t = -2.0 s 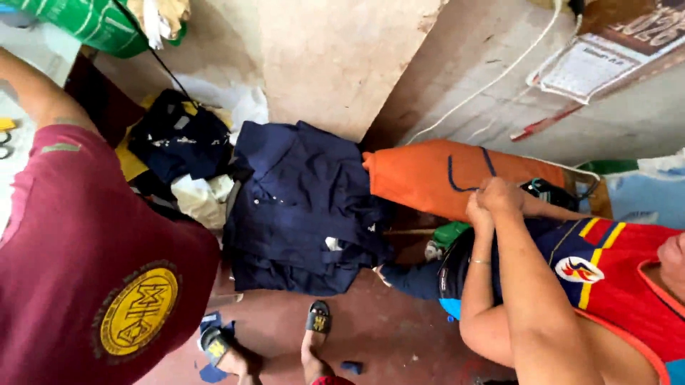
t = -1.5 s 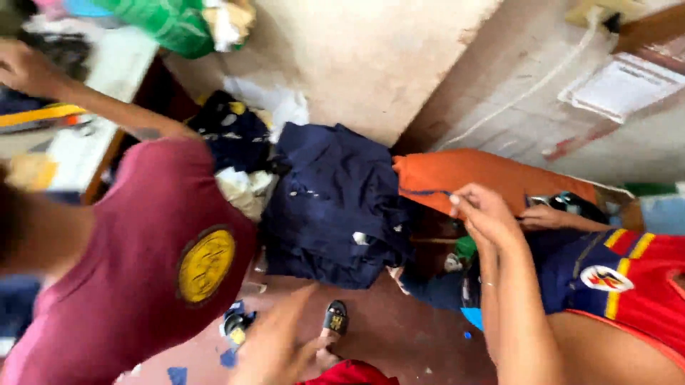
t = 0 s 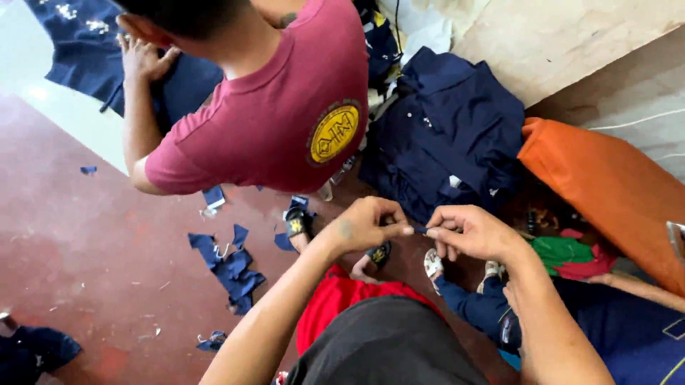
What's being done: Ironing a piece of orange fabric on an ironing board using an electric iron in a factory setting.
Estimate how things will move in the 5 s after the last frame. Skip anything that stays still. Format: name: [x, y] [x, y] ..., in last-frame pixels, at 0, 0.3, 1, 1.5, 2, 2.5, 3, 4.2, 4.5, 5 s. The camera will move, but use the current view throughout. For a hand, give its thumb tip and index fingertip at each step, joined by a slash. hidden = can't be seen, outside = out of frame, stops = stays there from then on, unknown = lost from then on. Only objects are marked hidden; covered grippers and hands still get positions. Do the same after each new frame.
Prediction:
navy fabric strip: [420, 229] [403, 235] [389, 233] [401, 215] [429, 238] [403, 219] [407, 225] [425, 216] [436, 208] [456, 216]
left hand: [410, 228]/[407, 227] [383, 239]/[380, 237] [381, 243]/[379, 236] [382, 243]/[385, 216] [412, 254]/[408, 249] [369, 234]/[367, 240] [355, 233]/[356, 247] [338, 241]/[336, 251] [357, 245]/[362, 249] [355, 258]/[356, 264]
right hand: [430, 234]/[428, 240] [431, 242]/[438, 250] [415, 232]/[413, 229] [435, 223]/[432, 222] [453, 231]/[449, 233] [449, 209]/[451, 215] [462, 215]/[471, 223] [524, 192]/[529, 195] [523, 183]/[527, 186] [565, 167]/[569, 169]

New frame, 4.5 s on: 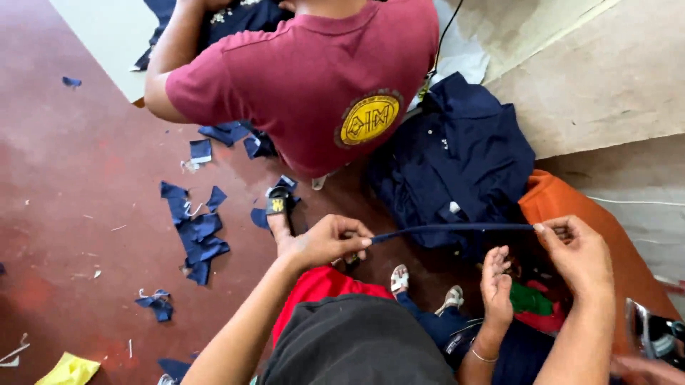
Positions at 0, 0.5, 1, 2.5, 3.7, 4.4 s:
navy fabric strip: [454, 227] [467, 240] [467, 252] [439, 264] [425, 259] [451, 244]
left hand: [370, 241]/[372, 246] [366, 253]/[363, 259] [333, 255]/[332, 262] [432, 263]/[427, 264] [424, 258]/[419, 257] [423, 222]/[412, 221]
right hand: [539, 227]/[540, 231] [573, 223]/[576, 226] [609, 227]/[617, 231] [451, 266]/[452, 281] [431, 264]/[429, 265] [488, 269]/[487, 276]

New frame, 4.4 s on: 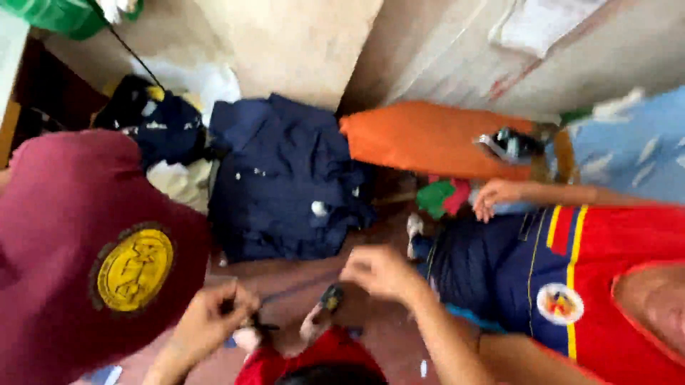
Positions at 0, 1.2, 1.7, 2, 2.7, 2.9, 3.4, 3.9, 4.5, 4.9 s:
navy fabric strip: [300, 287] [409, 146] [439, 125] [432, 132] [434, 133] [434, 136] [434, 142] [420, 151] [422, 144] [420, 133]
electric iron: [512, 144] [512, 144] [512, 144] [510, 129] [508, 127] [496, 141] [500, 128] [538, 137] [554, 132] [565, 130]
left hand: [260, 299]/[250, 312] [348, 145]/[340, 150] [398, 113]/[391, 115] [392, 115]/[385, 116] [391, 115]/[384, 118] [389, 117]/[381, 119] [382, 118]/[375, 118] [374, 127]/[363, 127] [384, 113]/[375, 112] [381, 97]/[377, 100]
right hand: [344, 268]/[350, 272] [469, 152]/[475, 163] [490, 152]/[497, 148] [489, 131]/[498, 121] [495, 132]/[504, 113] [506, 141]/[506, 133] [508, 127]/[509, 122] [547, 134]/[551, 131] [557, 138]/[571, 125] [553, 186]/[565, 184]

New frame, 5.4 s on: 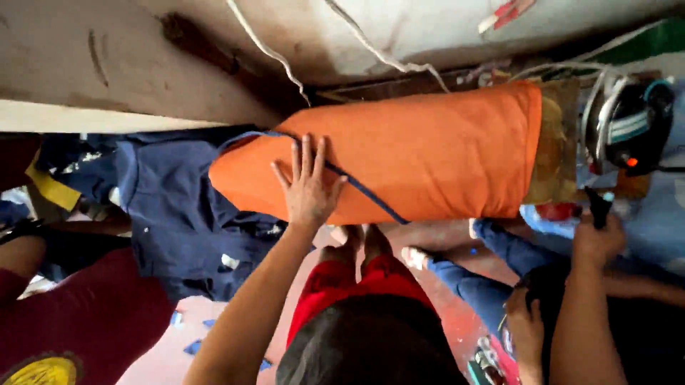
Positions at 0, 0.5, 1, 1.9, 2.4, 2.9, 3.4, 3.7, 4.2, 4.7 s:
navy fabric strip: [334, 169] [306, 138] [306, 142] [317, 146] [314, 142] [308, 143] [301, 148] [292, 148] [293, 158] [347, 161]
red spray bottle: [573, 210] [531, 241] [410, 267] [423, 254] [421, 241] [404, 213] [395, 209] [385, 194] [386, 211] [397, 238]
left hand: [344, 177]/[320, 139] [343, 169]/[323, 136] [355, 200]/[317, 179] [334, 168]/[303, 159] [339, 174]/[306, 159] [346, 191]/[308, 170] [366, 216]/[344, 195] [351, 206]/[332, 188] [294, 164]/[283, 175] [339, 109]/[324, 97]
right hand: [588, 209]/[598, 211] [600, 226]/[579, 232] [387, 241]/[389, 232] [402, 252]/[413, 249] [387, 221]/[402, 224] [370, 196]/[388, 197] [353, 194]/[371, 193] [346, 186]/[361, 183] [349, 211]/[345, 191] [355, 227]/[356, 198]

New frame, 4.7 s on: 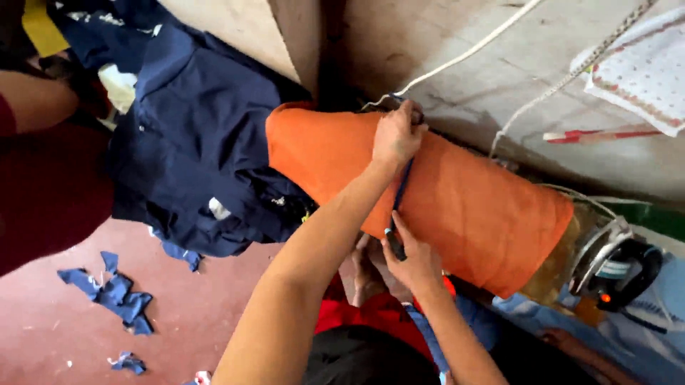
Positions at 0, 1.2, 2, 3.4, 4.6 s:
navy fabric strip: [406, 176] [418, 152] [410, 177] [421, 158] [421, 161]
red spray bottle: [417, 267] [436, 229] [421, 264] [431, 239] [445, 204]
left hand: [422, 128]/[416, 111] [403, 212]/[399, 194] [420, 142]/[415, 141] [402, 213]/[408, 186] [400, 233]/[405, 219]
right hand: [385, 239]/[394, 213] [416, 189]/[427, 200] [385, 240]/[393, 215] [410, 197]/[423, 207] [431, 162]/[440, 175]

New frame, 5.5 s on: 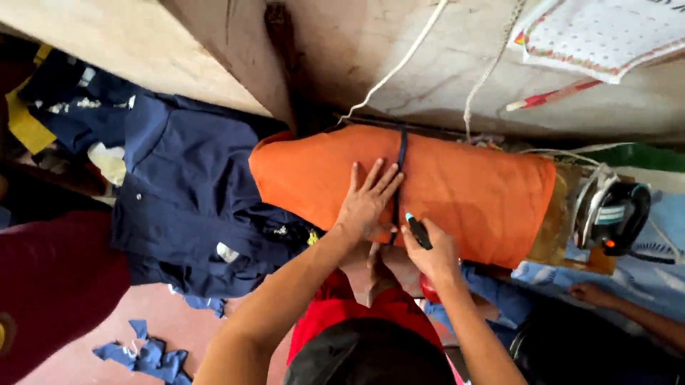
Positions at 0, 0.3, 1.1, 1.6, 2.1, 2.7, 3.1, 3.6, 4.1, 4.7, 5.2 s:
navy fabric strip: [400, 176] [399, 183] [396, 185] [398, 183] [395, 175] [401, 180] [386, 204] [415, 190] [412, 203] [407, 199] [399, 201]
red spray bottle: [428, 263] [424, 276] [416, 297] [542, 277] [525, 257] [432, 260] [416, 218] [494, 224] [525, 261] [539, 289] [522, 281]
left hand: [392, 232]/[401, 174] [396, 222]/[403, 160] [398, 199]/[399, 157] [400, 207]/[371, 188] [395, 220]/[381, 216] [392, 235]/[388, 235] [367, 259]/[367, 255] [318, 202]/[323, 194] [298, 198]/[301, 192] [296, 195]/[298, 187] [294, 189]/[298, 183]
right hand: [405, 228]/[417, 236] [403, 247]/[417, 252] [393, 278]/[405, 280] [559, 248]/[565, 250] [512, 242]/[515, 234] [404, 211]/[401, 201] [419, 163]/[401, 157] [540, 179]/[521, 166] [537, 216]/[536, 220] [526, 245]/[529, 254] [502, 245]/[508, 250]

